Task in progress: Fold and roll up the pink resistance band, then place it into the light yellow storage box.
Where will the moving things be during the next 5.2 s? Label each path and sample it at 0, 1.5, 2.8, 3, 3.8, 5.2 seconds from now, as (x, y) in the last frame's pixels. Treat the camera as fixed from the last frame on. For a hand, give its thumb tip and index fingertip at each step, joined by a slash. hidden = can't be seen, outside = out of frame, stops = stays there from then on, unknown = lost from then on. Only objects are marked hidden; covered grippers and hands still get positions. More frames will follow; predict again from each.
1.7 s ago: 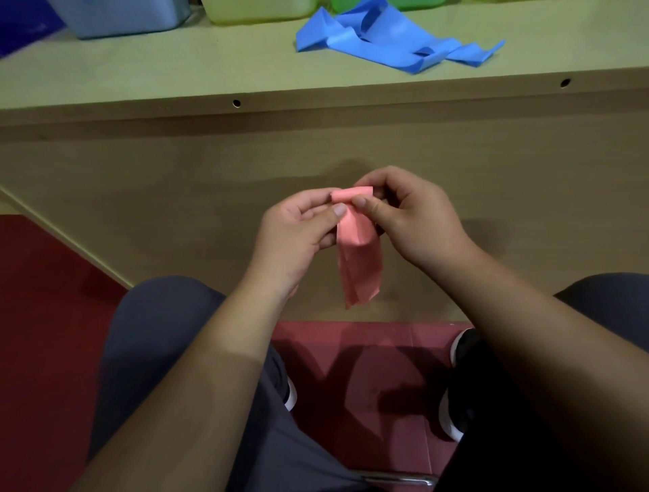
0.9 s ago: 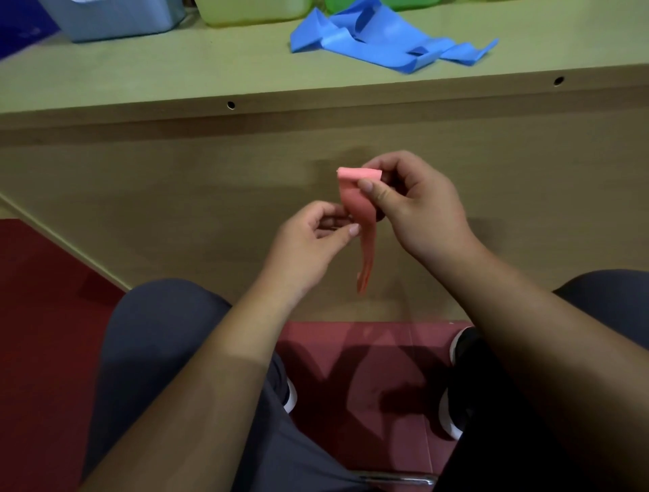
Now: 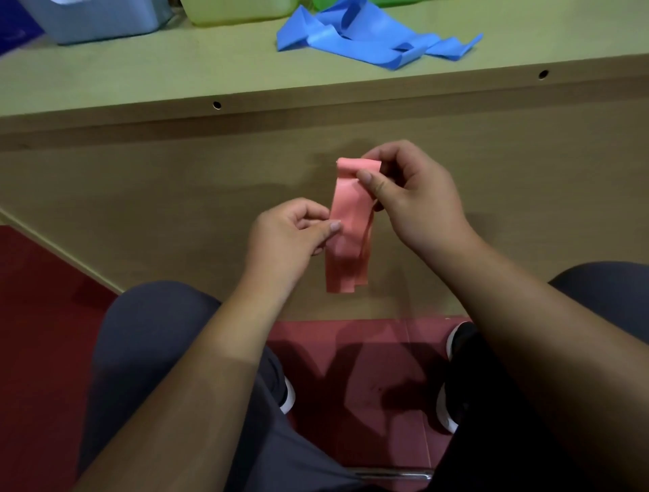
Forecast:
pink resistance band: (351, 219) (352, 211) (371, 215) (370, 217) (369, 206) (367, 205)
left hand: (337, 226)/(332, 222) (339, 220)/(344, 219) (370, 223)/(345, 205) (361, 221)/(352, 223) (356, 221)/(363, 219) (355, 225)/(352, 211)
right hand: (363, 174)/(366, 163) (371, 165)/(371, 160) (384, 155)/(386, 153) (385, 154)/(387, 154) (379, 160)/(383, 158) (392, 150)/(394, 148)

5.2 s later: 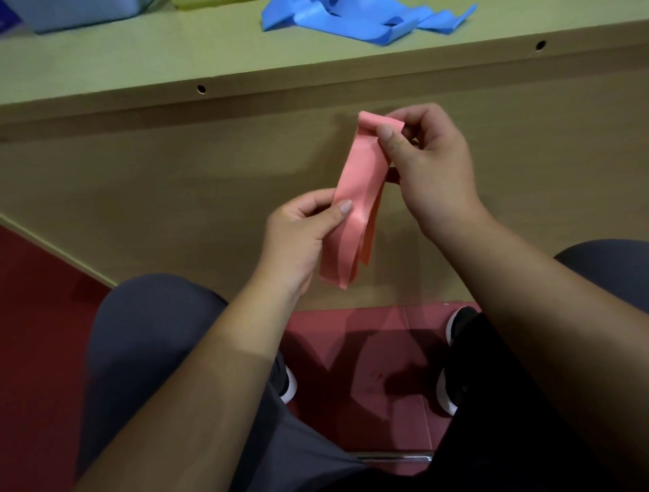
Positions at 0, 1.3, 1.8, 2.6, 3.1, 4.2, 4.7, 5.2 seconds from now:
pink resistance band: (360, 190) (361, 186) (364, 194) (362, 207) (353, 219) (342, 215) stops
left hand: (349, 211)/(345, 197) (352, 213)/(350, 215) (358, 215)/(362, 205) (352, 174)/(350, 194) (339, 182)/(354, 196) (327, 170)/(350, 175) (327, 178)/(341, 182) (328, 184)/(333, 177)
right hand: (384, 131)/(387, 129) (374, 143)/(379, 132) (371, 148)/(375, 133) (358, 155)/(365, 137) (363, 172)/(370, 154) (352, 178)/(349, 159) (353, 182)/(345, 159) (351, 180)/(346, 173)

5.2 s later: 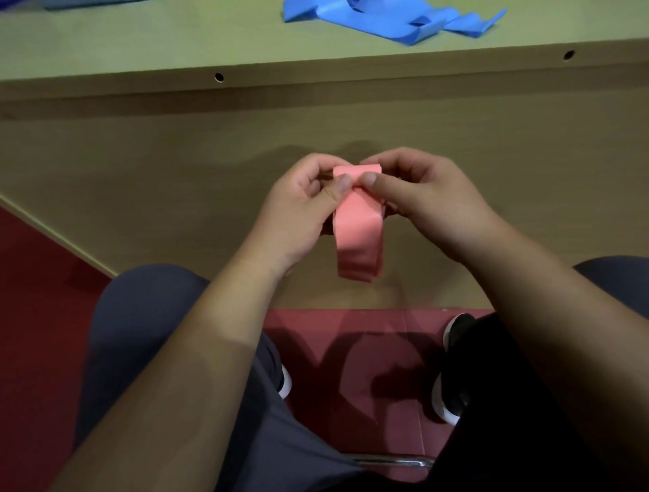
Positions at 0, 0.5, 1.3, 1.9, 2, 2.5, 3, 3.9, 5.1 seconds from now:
pink resistance band: (358, 216) (360, 213) (352, 212) (355, 211) (350, 208) (355, 206) (343, 213) (348, 205) (348, 196)
left hand: (344, 183)/(349, 176) (347, 193)/(346, 180) (342, 193)/(340, 171) (346, 189)/(340, 176) (344, 190)/(341, 174) (339, 182)/(339, 175) (335, 192)/(331, 177) (337, 203)/(335, 169) (343, 203)/(334, 174)
right hand: (368, 180)/(363, 173) (368, 189)/(365, 168) (365, 181)/(359, 179) (364, 199)/(361, 172) (362, 199)/(358, 170) (361, 184)/(358, 167) (354, 195)/(350, 172) (360, 179)/(357, 168) (361, 199)/(363, 168)

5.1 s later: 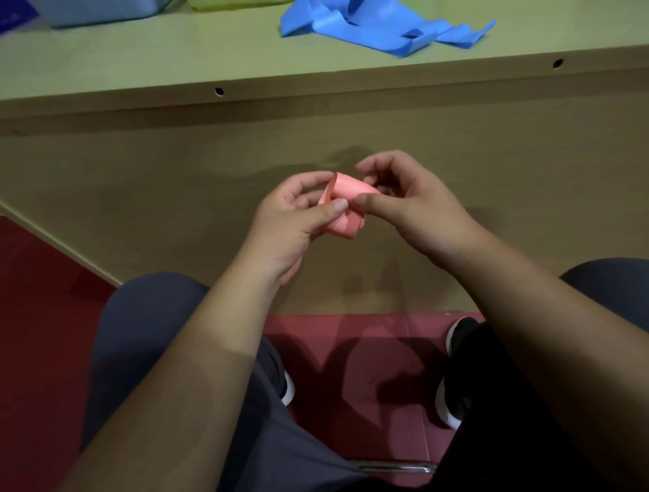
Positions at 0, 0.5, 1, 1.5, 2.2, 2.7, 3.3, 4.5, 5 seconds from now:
pink resistance band: (346, 203) (344, 193) (345, 197) (350, 201) (344, 200) (319, 126) outside outside outside
left hand: (341, 210)/(332, 182) (343, 208)/(340, 195) (342, 214)/(341, 197) (339, 203)/(346, 194) (342, 212)/(347, 191) (319, 142)/(326, 121) outside outside outside
right hand: (359, 206)/(360, 176) (355, 208)/(364, 194) (357, 212)/(366, 193) (344, 215)/(360, 202) (359, 208)/(361, 198) (358, 134)/(339, 127) outside outside outside

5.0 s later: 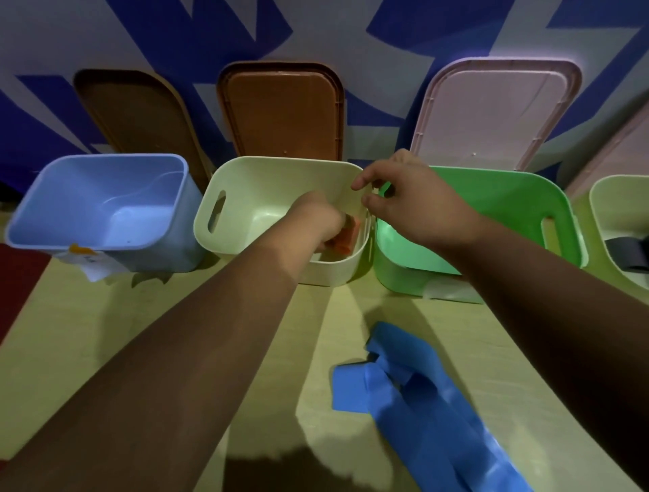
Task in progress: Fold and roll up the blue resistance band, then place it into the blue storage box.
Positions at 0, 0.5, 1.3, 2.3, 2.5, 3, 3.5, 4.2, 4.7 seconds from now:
pink resistance band: (346, 234) (347, 250) hidden hidden hidden hidden hidden hidden hidden
blue resistance band: (446, 406) (446, 406) (446, 406) (444, 410) (456, 427) outside outside outside outside
blue resistance band: (398, 414) (398, 414) (398, 414) (393, 415) (396, 420) (424, 468) (414, 489) stops
left hand: (348, 219)/(338, 225) (338, 194)/(351, 201) (362, 448)/(356, 397) (343, 436)/(334, 445) (340, 439)/(331, 451) outside/(377, 488) outside outside outside
right hand: (363, 198)/(353, 185) (384, 212)/(371, 202) (413, 432)/(404, 393) (447, 433)/(451, 421) (479, 457)/(482, 434) outside outside outside outside

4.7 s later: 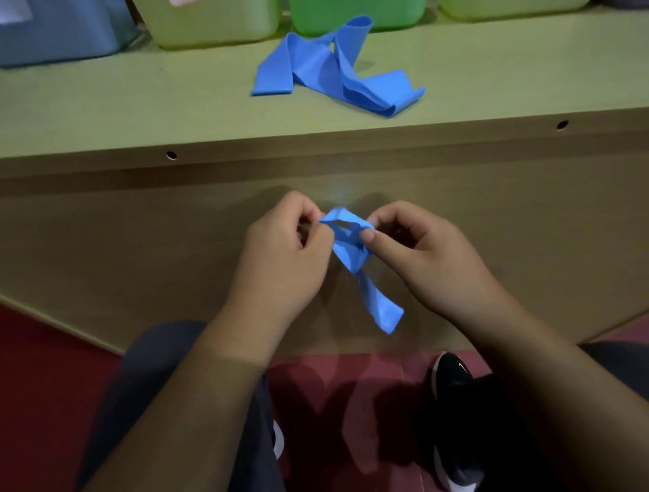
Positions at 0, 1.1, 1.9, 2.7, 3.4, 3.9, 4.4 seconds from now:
blue resistance band: (357, 261) (379, 277) (335, 289) (402, 326) (351, 300) (334, 294) (374, 261)
left hand: (317, 234)/(319, 234) (349, 273)/(352, 269) (311, 247)/(304, 254) (329, 269)/(332, 282) (329, 261)/(335, 260) (333, 257)/(342, 256) (345, 150)/(360, 147)
right hand: (366, 236)/(369, 241) (368, 241)/(376, 225) (390, 219)/(375, 259) (355, 270)/(343, 259) (345, 274)/(338, 256) (344, 266)/(338, 264) (378, 205)/(376, 214)

